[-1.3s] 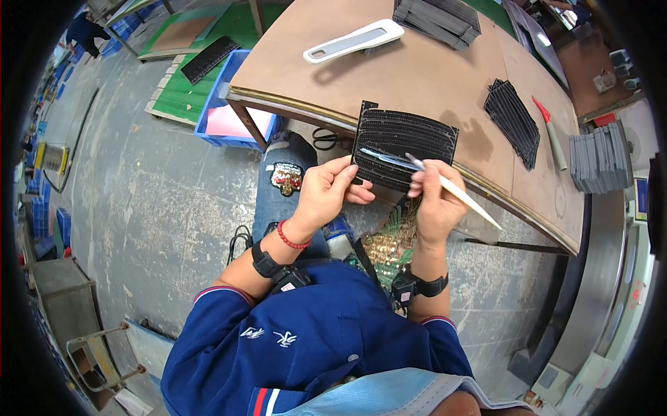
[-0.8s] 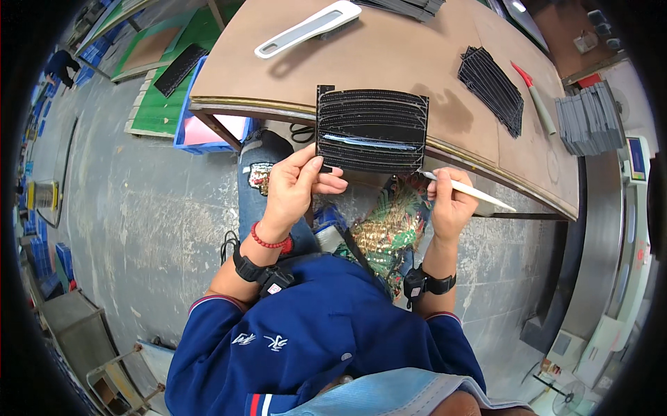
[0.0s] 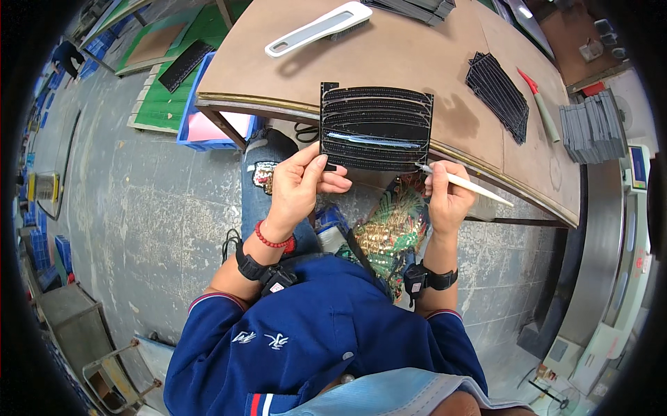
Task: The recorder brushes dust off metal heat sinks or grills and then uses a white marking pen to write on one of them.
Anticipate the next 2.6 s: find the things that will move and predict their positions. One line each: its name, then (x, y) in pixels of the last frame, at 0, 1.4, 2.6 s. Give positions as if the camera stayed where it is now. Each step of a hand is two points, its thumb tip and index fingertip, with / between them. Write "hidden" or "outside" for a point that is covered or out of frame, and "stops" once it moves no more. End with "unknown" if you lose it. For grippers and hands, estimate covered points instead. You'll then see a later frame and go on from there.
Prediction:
white marking pen: (465, 184) (406, 180) (428, 189)
right hand: (436, 168)/(433, 170) (370, 167)/(370, 164) (387, 166)/(383, 160)

